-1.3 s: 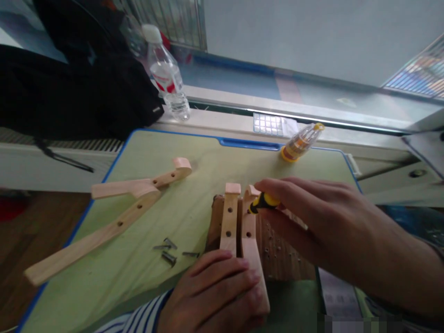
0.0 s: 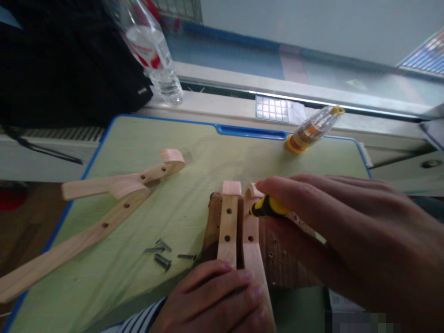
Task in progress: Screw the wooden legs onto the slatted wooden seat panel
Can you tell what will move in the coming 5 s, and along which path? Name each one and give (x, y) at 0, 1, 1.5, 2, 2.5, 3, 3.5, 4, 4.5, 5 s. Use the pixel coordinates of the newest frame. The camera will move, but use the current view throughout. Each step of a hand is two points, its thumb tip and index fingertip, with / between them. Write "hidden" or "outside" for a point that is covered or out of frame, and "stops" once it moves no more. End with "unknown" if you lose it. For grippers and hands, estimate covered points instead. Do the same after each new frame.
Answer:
yellow and black screwdriver: (269, 205) (282, 247) (289, 260) (280, 246) (282, 244) (282, 251) (289, 241) hidden hidden (315, 287)
right hand: (280, 232)/(258, 199) (284, 282)/(268, 221) (294, 300)/(275, 234) (282, 277)/(265, 226) (272, 274)/(275, 234) (289, 282)/(254, 221) (283, 268)/(268, 218) unknown

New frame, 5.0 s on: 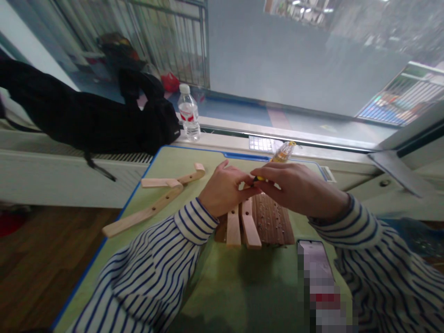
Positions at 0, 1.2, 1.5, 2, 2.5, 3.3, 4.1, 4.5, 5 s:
right hand: (259, 185)/(255, 186) (258, 184)/(252, 169) (256, 183)/(250, 178) (257, 182)/(254, 179) (258, 184)/(255, 180) (257, 183)/(258, 183) (253, 186)/(254, 186) (251, 185)/(255, 182) (253, 186)/(252, 173)

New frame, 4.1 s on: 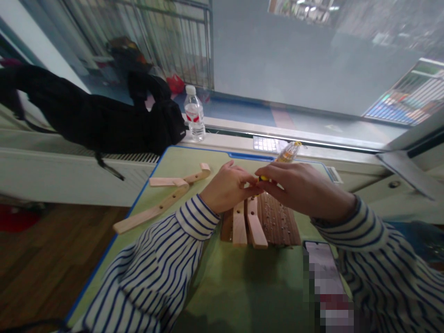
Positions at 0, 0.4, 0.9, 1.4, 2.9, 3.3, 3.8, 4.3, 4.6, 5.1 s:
right hand: (261, 185)/(261, 185) (259, 184)/(262, 182) (261, 186)/(259, 173) (262, 184)/(260, 180) (258, 185)/(259, 179) stops

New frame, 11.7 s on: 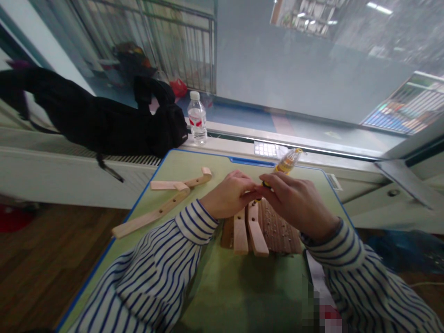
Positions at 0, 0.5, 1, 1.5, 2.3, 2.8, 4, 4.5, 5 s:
right hand: (262, 190)/(261, 182) (264, 199)/(256, 179) (264, 194)/(260, 181) (262, 193)/(264, 184) (261, 195)/(262, 183) (264, 194)/(265, 184) (265, 192)/(264, 183) (265, 194)/(256, 177) (261, 190)/(263, 182)

